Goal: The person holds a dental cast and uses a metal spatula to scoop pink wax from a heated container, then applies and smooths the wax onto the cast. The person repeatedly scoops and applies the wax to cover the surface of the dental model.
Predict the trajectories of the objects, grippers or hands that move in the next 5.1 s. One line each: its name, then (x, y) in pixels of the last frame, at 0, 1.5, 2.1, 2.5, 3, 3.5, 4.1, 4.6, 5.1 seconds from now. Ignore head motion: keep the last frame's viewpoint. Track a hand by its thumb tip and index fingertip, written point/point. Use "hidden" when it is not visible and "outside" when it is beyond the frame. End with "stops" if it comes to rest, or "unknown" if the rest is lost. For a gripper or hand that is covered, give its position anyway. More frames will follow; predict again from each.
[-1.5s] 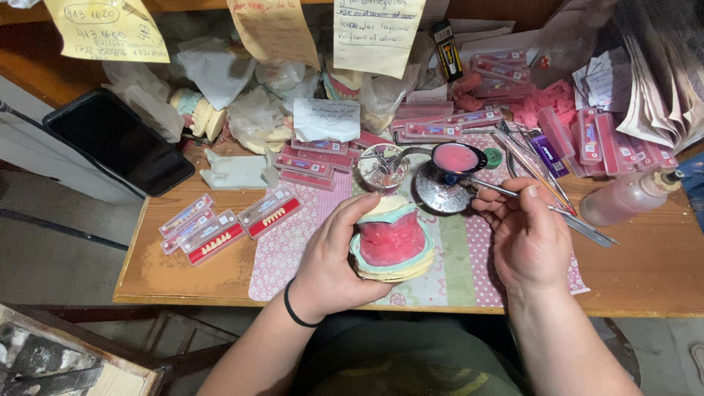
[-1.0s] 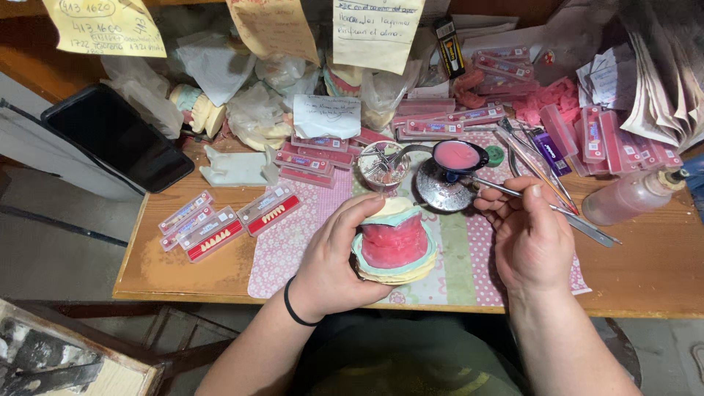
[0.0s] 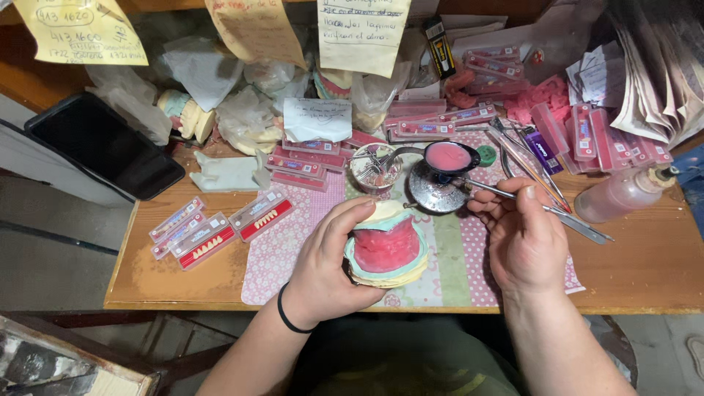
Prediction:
metal wax spatula: (517, 199) (522, 191) (520, 195) (519, 195) (503, 223) (492, 256) (521, 179) (502, 227) (487, 255)
right hand: (530, 189)/(503, 183) (534, 185)/(519, 182) (535, 187)/(517, 186) (534, 187)/(516, 186) (525, 215)/(501, 216) (504, 255)/(488, 250) (540, 168)/(523, 172) (525, 217)/(502, 221) (499, 254)/(485, 254)

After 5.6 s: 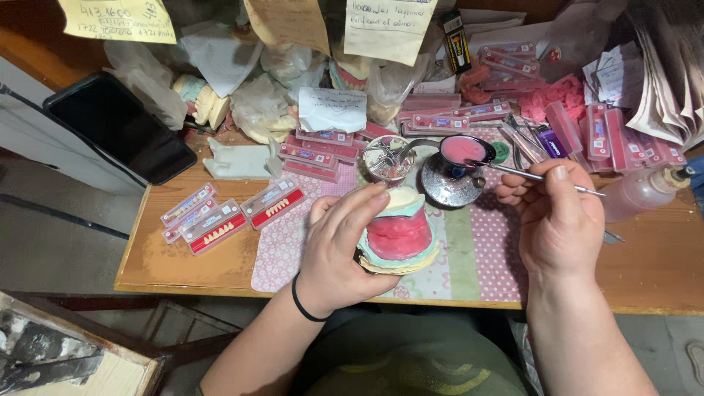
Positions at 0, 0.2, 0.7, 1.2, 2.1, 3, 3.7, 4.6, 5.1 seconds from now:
metal wax spatula: (535, 177) (535, 179) (477, 259) (547, 177) (476, 259) (553, 191) (547, 207) (543, 174) (547, 189)
left hand: (397, 267)/(385, 199) (401, 265)/(383, 201) (409, 269)/(395, 204) (400, 265)/(392, 202) (409, 260)/(395, 199) (392, 257)/(373, 193) (383, 269)/(375, 201) (386, 275)/(376, 203) (395, 272)/(373, 200)
right hand: (556, 167)/(537, 170) (556, 171)/(539, 174) (492, 257)/(473, 259) (569, 169)/(549, 169) (495, 256)/(473, 255) (569, 181)/(550, 180) (569, 195)/(540, 197) (568, 163)/(545, 165) (573, 177)/(548, 178)

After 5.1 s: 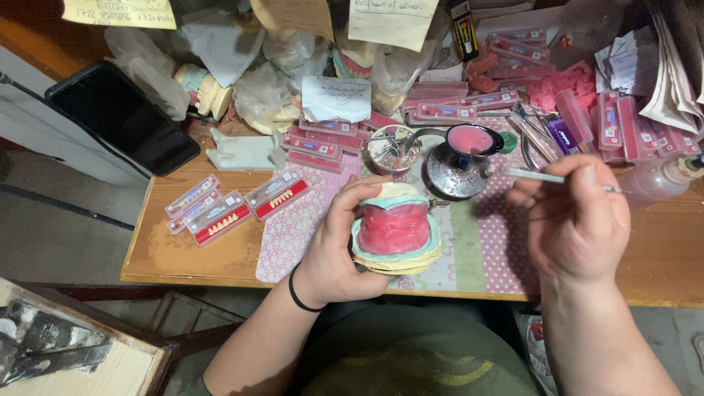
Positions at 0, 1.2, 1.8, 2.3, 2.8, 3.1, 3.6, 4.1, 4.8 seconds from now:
dental cast with pink wax: (396, 229) (395, 230) (399, 233) (397, 233) (396, 229) (401, 232) (406, 244) stops
metal wax spatula: (556, 179) (555, 157) (530, 190) (516, 215) (573, 161) (547, 163) (539, 201) (529, 226) (549, 168)
left hand: (399, 263)/(377, 191) (393, 267)/(381, 196) (390, 271)/(389, 199) (386, 272)/(387, 198) (392, 267)/(386, 194) (404, 273)/(385, 193) (405, 291)/(390, 202) (399, 296)/(393, 202) (398, 288)/(389, 197)
right hand: (582, 167)/(557, 168) (583, 140)/(560, 148) (557, 166)/(534, 180) (521, 203)/(505, 207) (599, 143)/(567, 148) (571, 151)/(542, 153) (572, 187)/(533, 190) (546, 221)/(521, 218) (566, 155)/(540, 158)

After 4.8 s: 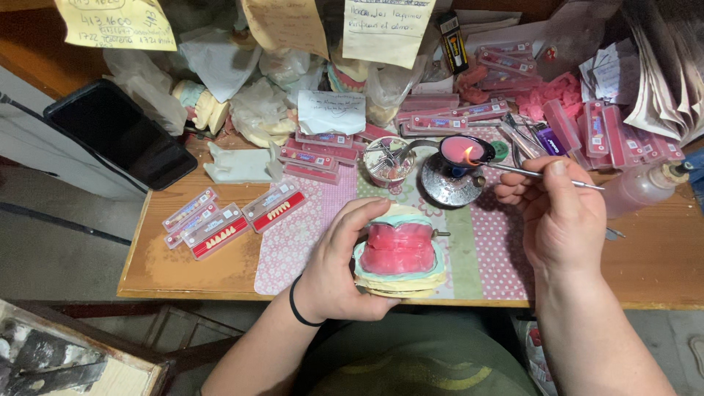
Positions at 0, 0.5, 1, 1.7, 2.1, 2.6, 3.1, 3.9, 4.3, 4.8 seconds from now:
metal wax spatula: (539, 175) (496, 230) (509, 241) (541, 175) (505, 232) (505, 245) (541, 177) (501, 239) (515, 261) (556, 204)
left hand: (396, 296)/(384, 206) (400, 304)/(386, 215) (397, 306)/(383, 215) (397, 304)/(377, 212) (401, 306)/(378, 212) (399, 311)/(380, 214) (396, 307)/(379, 213) (396, 308)/(381, 214) (391, 307)/(379, 213) (388, 303)/(375, 208)
right hand: (554, 162)/(530, 165) (526, 227)/(494, 224) (532, 244)/(507, 241) (568, 163)/(537, 165) (533, 229)/(501, 226) (523, 249)/(496, 242) (568, 166)/(536, 166) (521, 242)/(491, 237) (532, 272)/(509, 262) (568, 190)/(542, 192)

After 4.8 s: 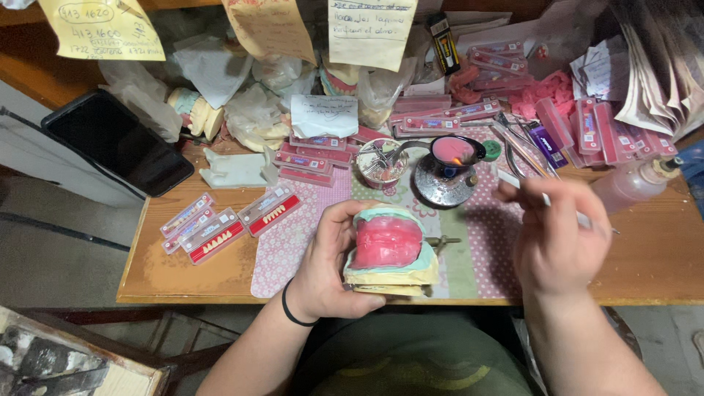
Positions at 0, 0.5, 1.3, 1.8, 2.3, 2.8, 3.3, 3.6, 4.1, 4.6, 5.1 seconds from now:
metal wax spatula: (544, 199) (526, 179) (499, 236) (527, 179) (531, 199) (515, 261) (529, 177) (528, 177) (486, 225) (492, 241) (516, 240)
left hand: (379, 301)/(365, 208) (402, 298)/(375, 205) (404, 307)/(400, 189) (401, 300)/(400, 187) (403, 300)/(399, 188) (401, 296)/(391, 186) (400, 296)/(385, 185) (401, 298)/(394, 189) (411, 308)/(410, 193) (409, 309)/(410, 196) (408, 307)/(404, 198)
right hand: (556, 185)/(530, 188) (543, 167)/(520, 168) (509, 236)/(488, 231) (546, 168)/(518, 169) (547, 186)/(521, 189) (523, 267)/(500, 255) (547, 163)/(523, 166) (545, 164)/(520, 166) (495, 221)/(471, 221) (492, 243)/(469, 240) (525, 241)/(502, 238)

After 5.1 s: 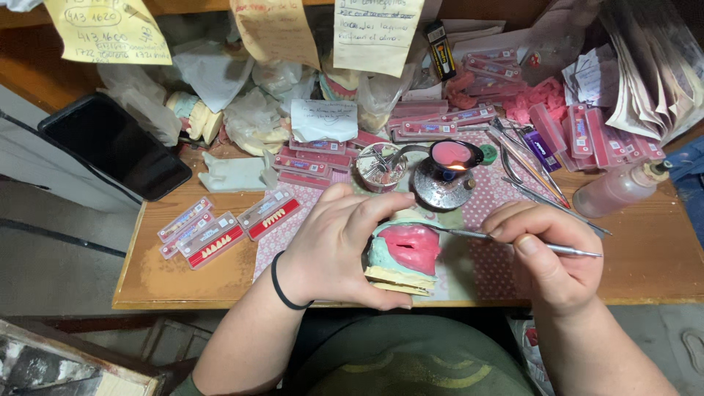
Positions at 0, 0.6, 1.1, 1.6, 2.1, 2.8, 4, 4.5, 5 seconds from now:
dental cast with pink wax: (405, 253) (398, 247) (396, 253) (390, 249) (377, 242) stops
metal wax spatula: (515, 241) (579, 185) (515, 191) (561, 242) (561, 236) (527, 222) stops
round metal alcohol burner: (442, 187) (442, 187) (442, 187) (449, 209) stops
long double-ended metal carver: (533, 161) (533, 161) (533, 161) (533, 161) (533, 161) (533, 161) (545, 170) (579, 215) (564, 260)
left hand: (410, 308)/(406, 200) (406, 299)/(376, 210) (405, 295)/(373, 222) (395, 287)/(368, 217) (382, 277)/(358, 208) (380, 279)/(358, 208) (382, 281)/(361, 208) stops
right hand: (525, 242)/(501, 239) (563, 175)/(545, 175) (523, 152)/(508, 173) (553, 211)/(532, 231) (524, 234)/(514, 229) (554, 209)/(554, 202) (558, 219)/(553, 211) (568, 224)/(565, 215) (508, 249)/(512, 248)

